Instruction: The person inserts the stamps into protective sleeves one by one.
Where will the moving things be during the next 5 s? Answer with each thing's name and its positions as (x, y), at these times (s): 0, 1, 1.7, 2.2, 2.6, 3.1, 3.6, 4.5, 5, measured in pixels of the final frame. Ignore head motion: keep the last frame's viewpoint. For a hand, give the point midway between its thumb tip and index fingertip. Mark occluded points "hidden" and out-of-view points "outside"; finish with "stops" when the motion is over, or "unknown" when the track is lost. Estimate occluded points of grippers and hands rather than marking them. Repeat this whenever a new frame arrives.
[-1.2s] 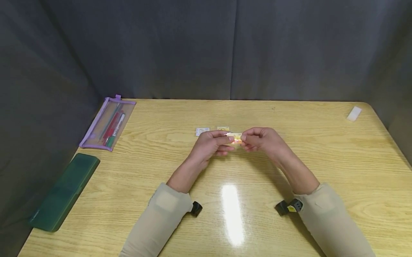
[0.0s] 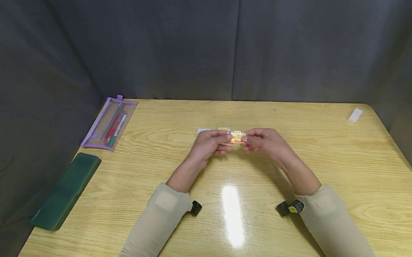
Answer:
orange stamp in clear sleeve: (237, 137) (237, 139) (238, 139) (239, 137) (242, 132) (247, 128) stops
left hand: (231, 134) (233, 136) (233, 137) (233, 134) (235, 131) (238, 126) (239, 124) (241, 123) (239, 126)
right hand: (242, 138) (242, 138) (242, 138) (246, 136) (249, 131) (253, 126) stops

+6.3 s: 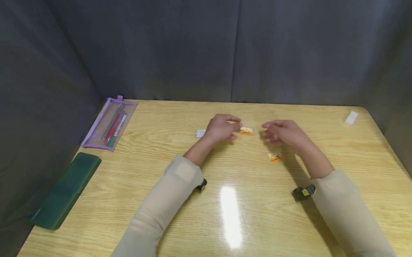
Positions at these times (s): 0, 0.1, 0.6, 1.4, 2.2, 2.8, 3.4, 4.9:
orange and yellow stamp: (276, 156) (276, 156) (276, 156) (276, 156) (276, 156) (274, 156) (273, 155) (306, 138)
left hand: (240, 123) (244, 123) (254, 122) (260, 126) (267, 135) (264, 136) (264, 137) (260, 114)
right hand: (262, 126) (265, 128) (275, 135) (277, 143) (270, 150) (271, 153) (270, 154) (302, 134)

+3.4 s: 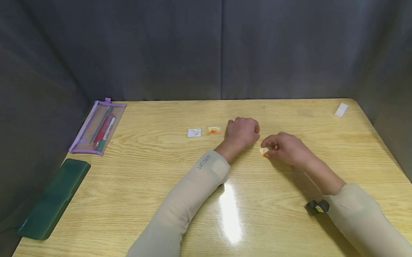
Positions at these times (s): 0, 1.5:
orange and yellow stamp: (265, 151) (296, 133)
left hand: (255, 134) (249, 111)
right hand: (261, 150) (291, 130)

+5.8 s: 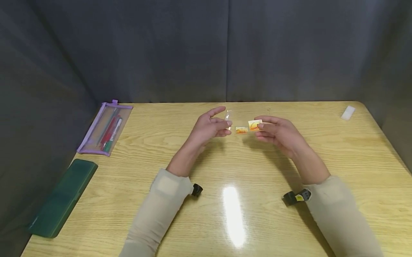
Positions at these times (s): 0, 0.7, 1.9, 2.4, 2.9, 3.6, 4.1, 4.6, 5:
orange and yellow stamp: (256, 125) (247, 126) stops
empty clear plastic sleeve: (229, 120) (222, 120) (218, 123) (222, 126) (224, 128) (225, 125) (226, 124) (230, 125) (232, 125)
left hand: (228, 116) (229, 124) (229, 122) (228, 124) (228, 125) (229, 122) stops

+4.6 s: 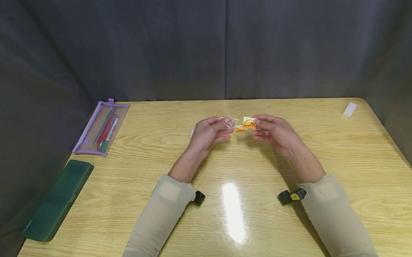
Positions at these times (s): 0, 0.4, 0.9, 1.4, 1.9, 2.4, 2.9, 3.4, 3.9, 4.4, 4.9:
orange and yellow stamp: (250, 123) (249, 122) (249, 121) (249, 121) (248, 121) (248, 123) (247, 124) (243, 129) stops
right hand: (251, 120) (250, 121) (251, 120) (250, 121) (249, 121) (249, 122) (246, 124) (244, 127) stops

